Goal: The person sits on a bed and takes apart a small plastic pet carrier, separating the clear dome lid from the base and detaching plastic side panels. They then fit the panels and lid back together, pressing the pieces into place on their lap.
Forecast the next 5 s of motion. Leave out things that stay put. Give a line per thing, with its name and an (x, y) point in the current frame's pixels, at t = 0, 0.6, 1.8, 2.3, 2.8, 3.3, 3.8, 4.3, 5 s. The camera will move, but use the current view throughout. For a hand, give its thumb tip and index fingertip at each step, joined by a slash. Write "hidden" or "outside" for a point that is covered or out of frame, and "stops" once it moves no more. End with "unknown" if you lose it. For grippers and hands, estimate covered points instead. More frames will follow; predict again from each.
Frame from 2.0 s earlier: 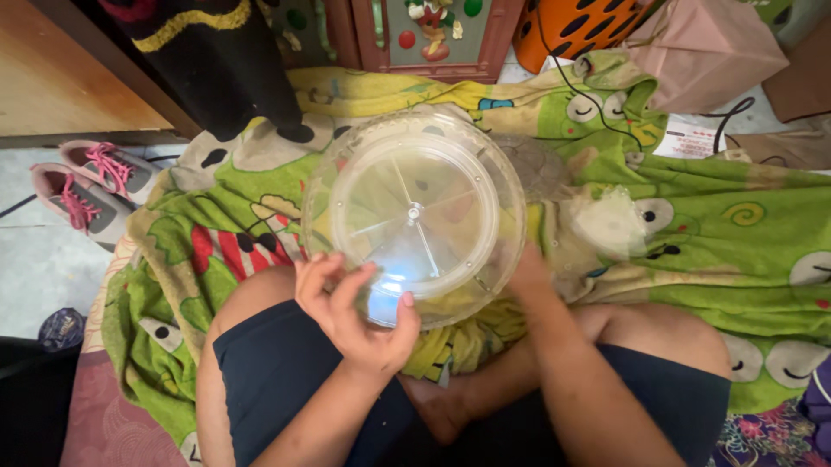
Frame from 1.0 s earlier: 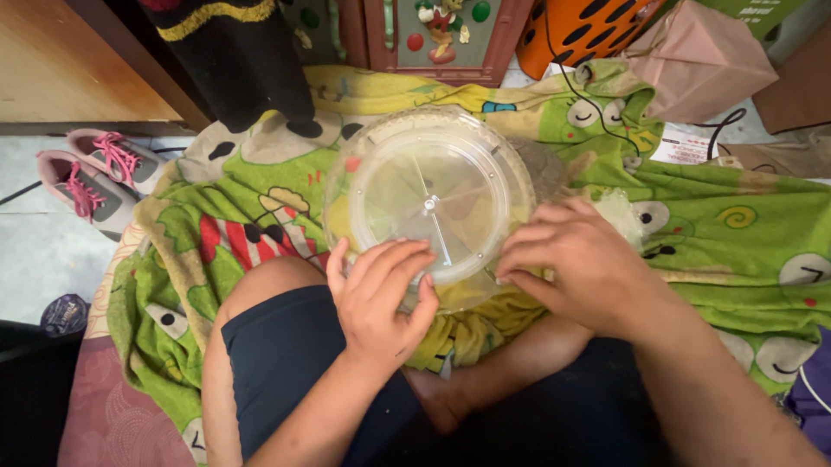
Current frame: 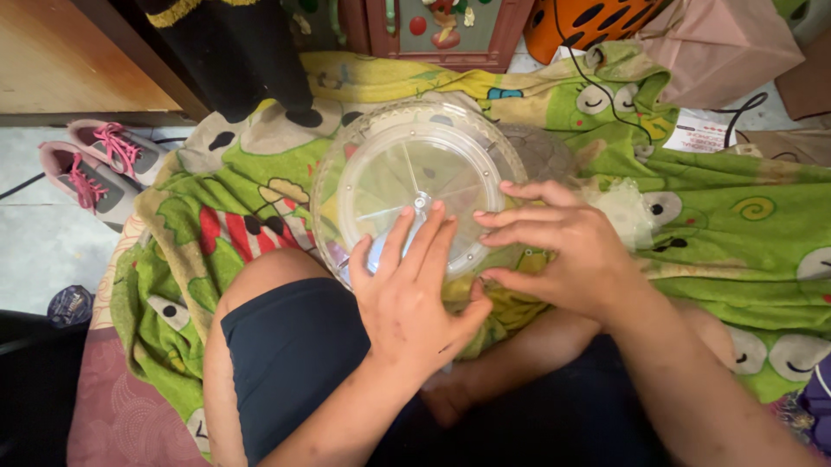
clear plastic round base with crossed panels: (421, 205) (418, 202) (476, 196) (493, 201) (488, 209) (484, 212) (480, 213) (484, 200) (485, 205)
small clear rubber ring: (478, 276) (476, 266) (457, 283) (472, 302) (444, 300) (450, 307) (451, 298) (460, 282) (456, 287)
left hand: (476, 287)/(451, 219) (464, 272)/(450, 212) (401, 234)/(350, 169) (428, 256)/(381, 205) (425, 296)/(425, 217) (440, 304)/(446, 251) (435, 302)/(439, 257) (447, 283)/(448, 242) (445, 288)/(445, 244)
right hand: (495, 277)/(492, 243) (487, 268)/(487, 240) (480, 287)/(482, 274) (484, 306)/(483, 294) (455, 302)/(470, 295) (459, 303)/(476, 278) (459, 295)/(474, 285) (470, 277)/(491, 284) (467, 285)/(494, 271)

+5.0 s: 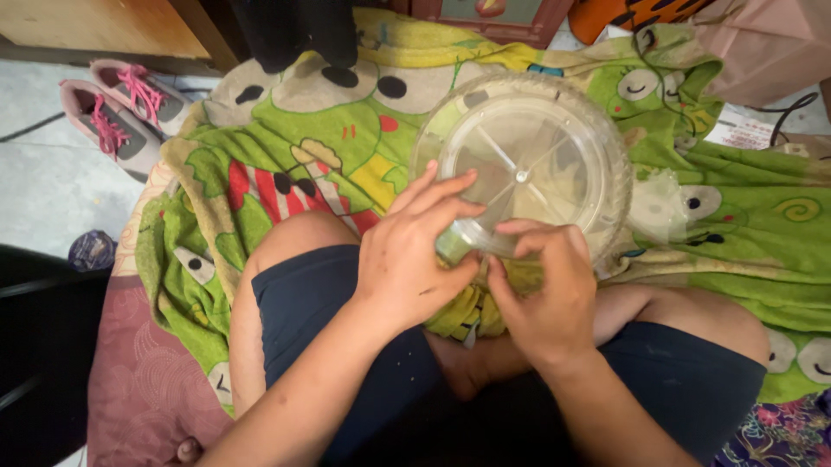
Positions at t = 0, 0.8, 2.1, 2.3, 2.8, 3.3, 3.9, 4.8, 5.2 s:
clear plastic round base with crossed panels: (521, 179) (494, 169) (501, 161) (499, 159) (519, 161) (524, 154) (519, 156) stops
left hand: (471, 259)/(476, 215) (389, 146)/(400, 124) (423, 216)/(415, 187) (401, 207)/(395, 180) (419, 207)/(406, 171) (449, 213)/(436, 149) (448, 218)/(450, 145) (472, 241)/(480, 170) (462, 239)/(474, 173)
right hand: (492, 259)/(524, 246) (592, 195)/(590, 165) (553, 179)/(561, 175) (525, 170)/(534, 161) (726, 157)/(747, 147) (487, 231)/(484, 219) (476, 237)/(484, 216) (484, 242)/(486, 211) (479, 236)/(472, 213)

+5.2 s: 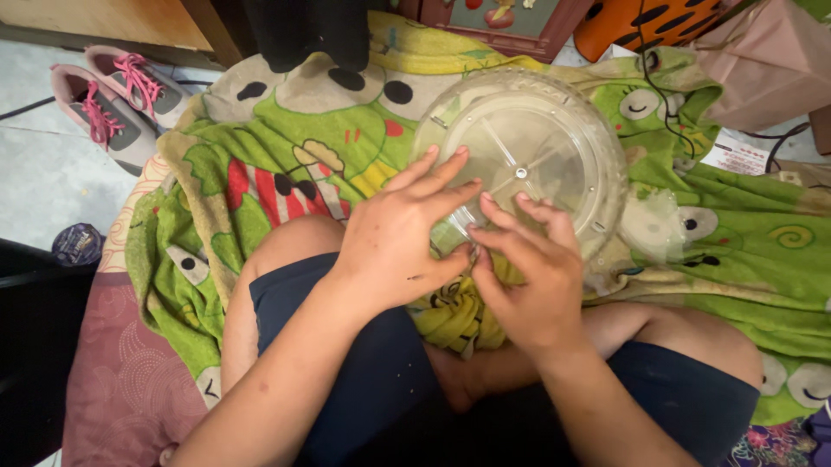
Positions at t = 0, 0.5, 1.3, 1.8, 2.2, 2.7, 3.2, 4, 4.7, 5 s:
clear plastic round base with crossed panels: (519, 175) (518, 169) (502, 224) (517, 302) (523, 307) (524, 305) (512, 316) (507, 319) (464, 335) (477, 297)
small clear rubber ring: (473, 253) hidden hidden (543, 225) (514, 226) (508, 218) (503, 230) (495, 235) hidden hidden
left hand: (461, 254)/(477, 188) (460, 238)/(472, 177) (449, 197)/(440, 133) (477, 259)/(496, 187) (482, 274)/(499, 198) (491, 263)/(503, 191) (498, 244)/(498, 209) (485, 235)/(486, 208) (392, 239)/(419, 253) (446, 253)/(451, 276)
right hand: (478, 251)/(473, 228) (488, 245)/(494, 208) (557, 201)/(555, 200) (555, 237)/(558, 218) (525, 234)/(523, 220) (518, 222)/(520, 212) (512, 237)/(514, 218) (520, 242)/(526, 207) (555, 283)/(518, 279) (564, 291)/(533, 263)

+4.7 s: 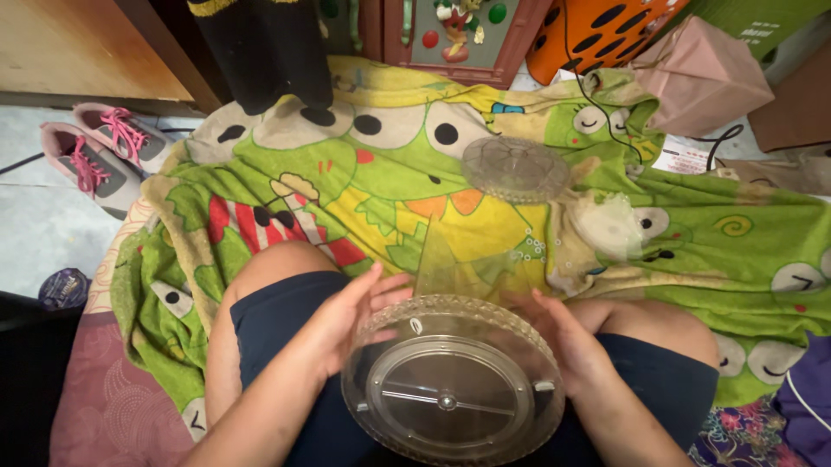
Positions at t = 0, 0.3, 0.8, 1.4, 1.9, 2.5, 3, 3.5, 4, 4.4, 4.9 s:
clear plastic round base with crossed panels: (454, 357) (460, 317) (433, 181) (435, 225) (422, 207) (430, 203) (430, 213) (437, 209) (438, 212) (436, 210) (432, 207)
left hand: (375, 268)/(404, 280) (426, 277)/(434, 299) (401, 247)/(397, 240) (430, 307)/(422, 253) (411, 272)/(406, 266) (416, 278)/(416, 246) (414, 290)/(412, 248) (419, 294)/(416, 240) (419, 292)/(421, 241) (417, 293)/(419, 241) (419, 300)/(419, 245)
right hand: (537, 298)/(503, 298) (542, 304)/(511, 280) (499, 204)/(503, 198) (541, 237)/(539, 221) (579, 236)/(568, 231) (508, 296)/(506, 304) (464, 273)/(461, 273) (471, 270)/(469, 266) (479, 272)/(477, 269) (478, 266)/(476, 262) (474, 261)/(472, 253)

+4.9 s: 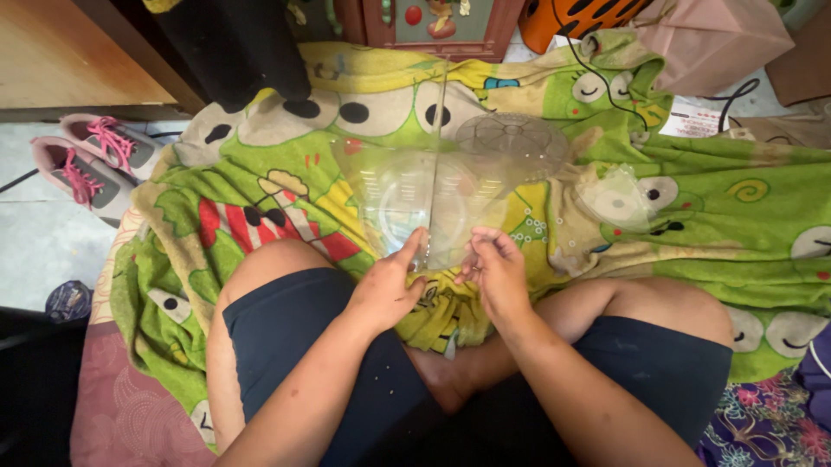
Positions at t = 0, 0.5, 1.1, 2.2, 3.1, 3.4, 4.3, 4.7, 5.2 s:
clear plastic round base with crossed panels: (431, 188) (427, 186) (431, 187) (431, 200) (436, 185) (447, 193) (449, 193) (449, 193) (462, 205)
left hand: (423, 283)/(420, 228) (416, 278)/(413, 218) (488, 411)/(516, 447) (424, 427)/(445, 405) (435, 283)/(432, 233) (444, 277)/(442, 241) (460, 296)/(459, 290) (427, 233)/(426, 231) (444, 235)/(443, 227)
right hand: (478, 240)/(475, 232) (471, 236)/(465, 230) (473, 238)/(466, 232) (479, 252)/(466, 245) (492, 227)/(487, 222) (543, 218)/(545, 215) (471, 293)/(485, 287) (511, 242)/(513, 230) (504, 247)/(500, 241)

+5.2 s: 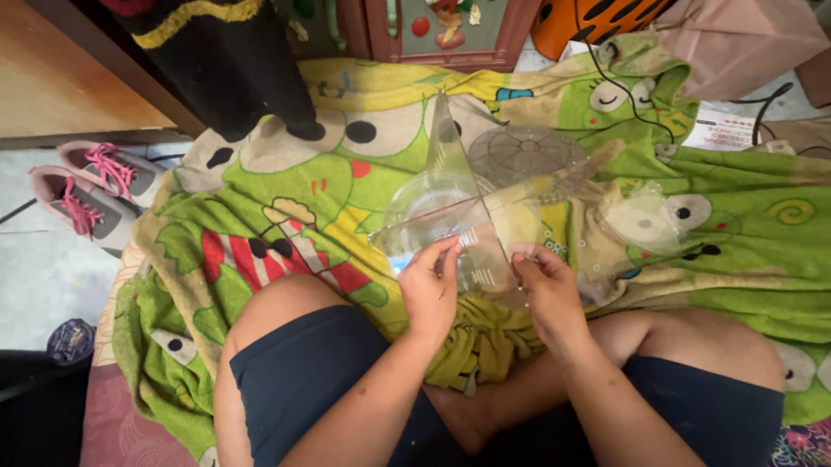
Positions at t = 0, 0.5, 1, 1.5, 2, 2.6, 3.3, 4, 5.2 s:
clear plastic round base with crossed panels: (473, 218) (477, 210) (473, 208) (464, 200) (457, 203) (471, 194) (464, 207) (462, 198) (469, 197)
small clear rubber ring: hidden hidden hidden hidden hidden (569, 210) (498, 295) hidden hidden
left hand: (454, 248)/(453, 240) (458, 243)/(454, 239) (453, 244)/(451, 241) (451, 245)/(449, 239) (415, 256)/(419, 252) (454, 257)/(453, 252) (482, 301)/(482, 294) (451, 263)/(450, 257) (457, 277)/(455, 274)
right hand: (516, 256)/(511, 250) (515, 252)/(510, 248) (510, 254)/(505, 254) (504, 248)/(501, 251) (549, 244)/(544, 235) (570, 215)/(574, 214) (522, 301)/(528, 288) (509, 250)/(499, 240) (506, 255)/(495, 248)

